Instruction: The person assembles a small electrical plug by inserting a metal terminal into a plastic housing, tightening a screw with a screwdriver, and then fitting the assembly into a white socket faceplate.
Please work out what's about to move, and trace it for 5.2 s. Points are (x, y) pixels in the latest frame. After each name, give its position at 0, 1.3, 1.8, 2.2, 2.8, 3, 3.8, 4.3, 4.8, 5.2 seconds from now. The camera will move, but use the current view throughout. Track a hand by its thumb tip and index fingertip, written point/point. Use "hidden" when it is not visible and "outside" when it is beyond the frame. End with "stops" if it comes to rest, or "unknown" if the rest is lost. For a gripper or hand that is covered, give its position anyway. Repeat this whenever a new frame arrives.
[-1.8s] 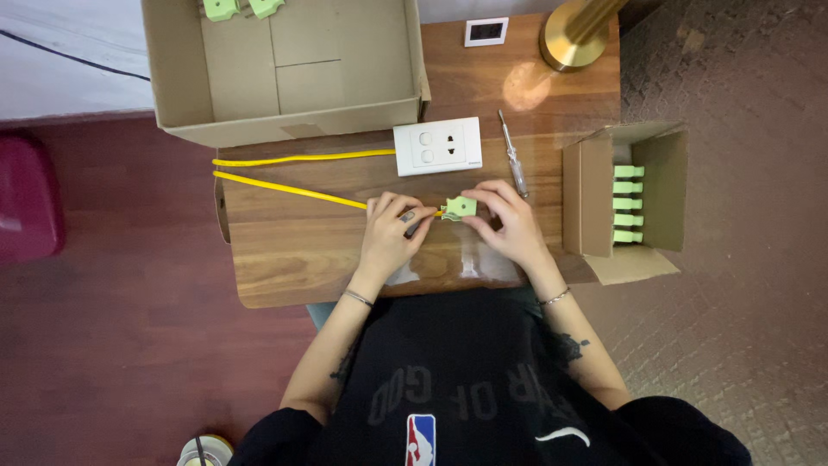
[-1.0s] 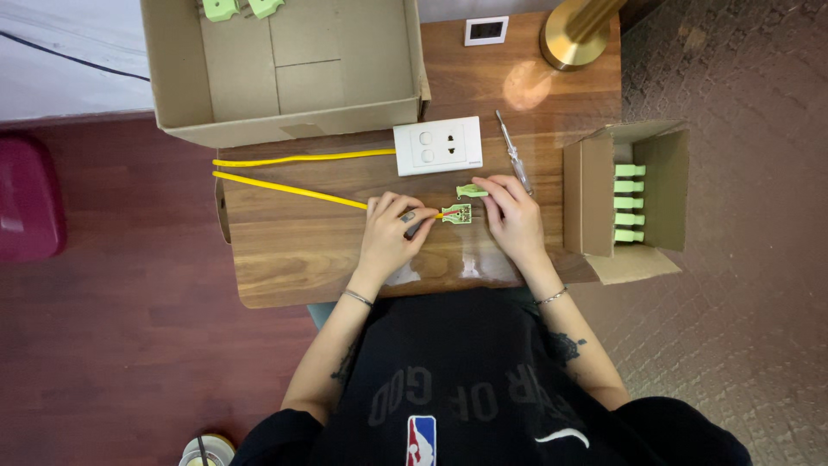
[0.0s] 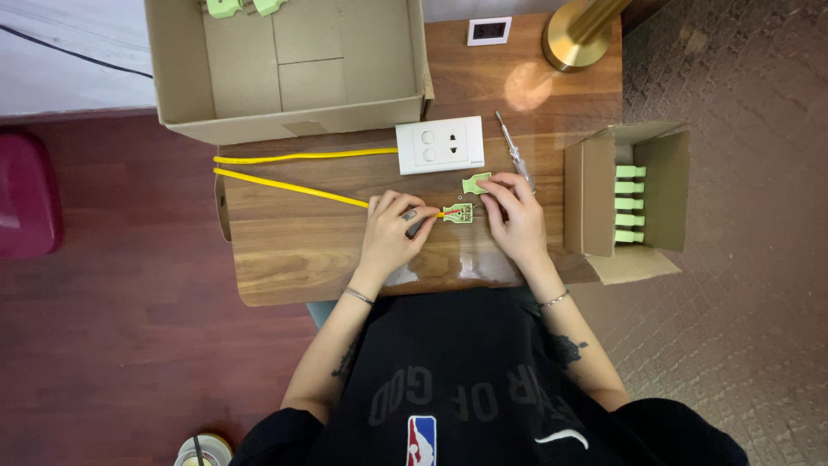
left hand: (433, 219)/(435, 215) (433, 219)/(436, 213) (433, 219)/(436, 215) (433, 220)/(436, 214) (434, 219)/(435, 214) (432, 220)/(435, 214) (419, 210)/(430, 204) (433, 187)/(443, 184) (423, 189)/(431, 179) (455, 224)/(451, 202)
right hand: (485, 194)/(478, 184) (492, 201)/(493, 202) (486, 207)/(485, 205) (476, 221)/(476, 216) (488, 215)/(491, 211) (488, 213)/(491, 209) (469, 223)/(471, 204) (470, 224)/(472, 204) (470, 224)/(472, 204) (482, 216)/(490, 205)

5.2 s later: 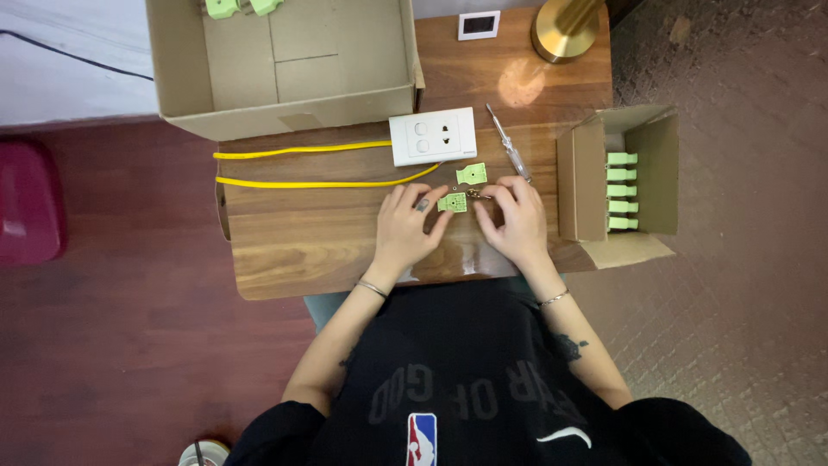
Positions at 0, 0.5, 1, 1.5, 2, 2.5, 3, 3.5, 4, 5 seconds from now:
green plug cover half: (472, 173) (472, 173) (472, 173) (472, 173) (472, 173) (472, 173) (471, 174) (477, 180) (479, 175) (453, 204)
right hand: (477, 206)/(483, 195) (484, 205)/(487, 202) (473, 210)/(472, 205) (484, 194)/(483, 191) (480, 193)/(481, 194) (472, 199)/(471, 200) (483, 188)/(474, 173) (486, 187)/(480, 179) (483, 187)/(488, 167) (458, 214)/(458, 193)

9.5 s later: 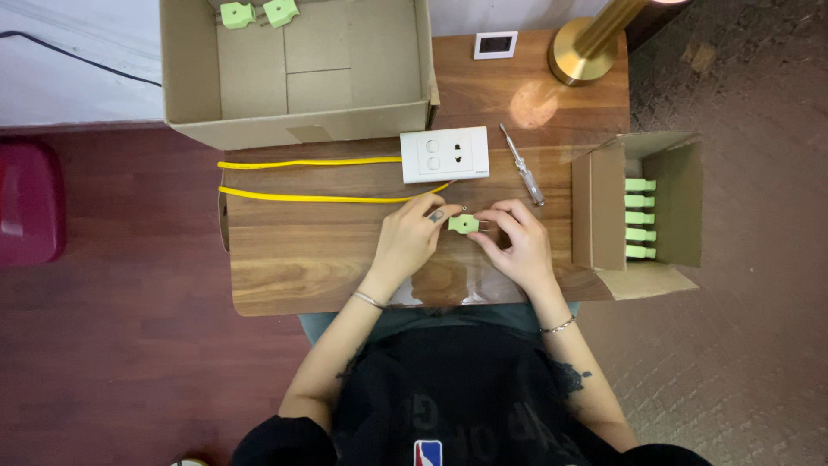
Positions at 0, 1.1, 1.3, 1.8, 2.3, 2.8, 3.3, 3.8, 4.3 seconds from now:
green plug cover half: (463, 224) (464, 220) (464, 221) (469, 222) (470, 223) (467, 222) (466, 222) (469, 226) (458, 207)
green plug base housing: (463, 224) (464, 220) (464, 221) (469, 222) (470, 223) (467, 222) (466, 222) (469, 226) (458, 207)
left hand: (441, 218)/(455, 214) (438, 219)/(438, 216) (445, 224)/(445, 220) (462, 227)/(462, 222) (462, 227)/(463, 222) (463, 236)/(460, 230) (451, 238)/(460, 226) (456, 236)/(464, 222) (456, 222)/(452, 208)
right hand: (473, 234)/(476, 218) (470, 231)/(474, 209) (469, 233)/(473, 212) (469, 235)/(473, 213) (471, 237)/(473, 214) (471, 236)/(473, 214) (472, 239)/(472, 208) (471, 233)/(475, 213) (482, 217)/(483, 213)

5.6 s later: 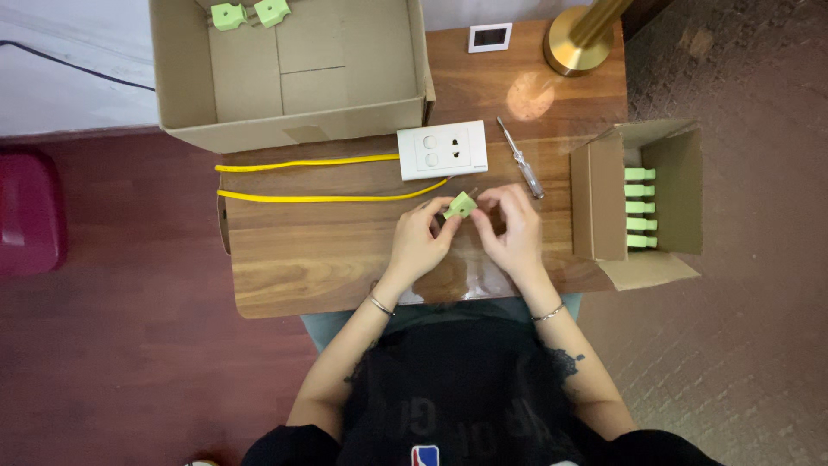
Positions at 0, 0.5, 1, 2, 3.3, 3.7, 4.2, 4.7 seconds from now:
clear-handled screwdriver: (519, 158) (517, 159) (525, 209) (487, 224) stops
right hand: (471, 207)/(481, 200) (519, 181)/(531, 174) (532, 221)/(534, 209) (505, 244)/(494, 235) (495, 233)/(495, 219) (494, 237)/(495, 219) (492, 233)/(497, 216) (491, 230)/(494, 223)

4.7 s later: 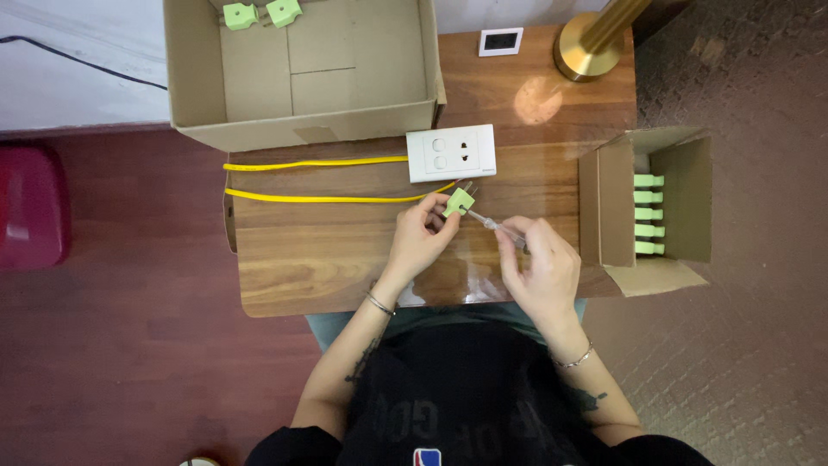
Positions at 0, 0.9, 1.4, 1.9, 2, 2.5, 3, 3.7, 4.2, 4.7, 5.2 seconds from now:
clear-handled screwdriver: (494, 225) (495, 226) (493, 225) (494, 226) (494, 226) (493, 227) (493, 226) (495, 227) (490, 227) (488, 231) (511, 226)
right hand: (501, 235)/(505, 228) (505, 237)/(508, 228) (502, 239)/(505, 238) (502, 241)/(509, 231) (505, 244)/(509, 234) (503, 237)/(509, 233) (502, 238)/(513, 236) (506, 242)/(508, 231) (498, 241)/(506, 234) (490, 239)/(508, 241) (519, 228)/(527, 230)

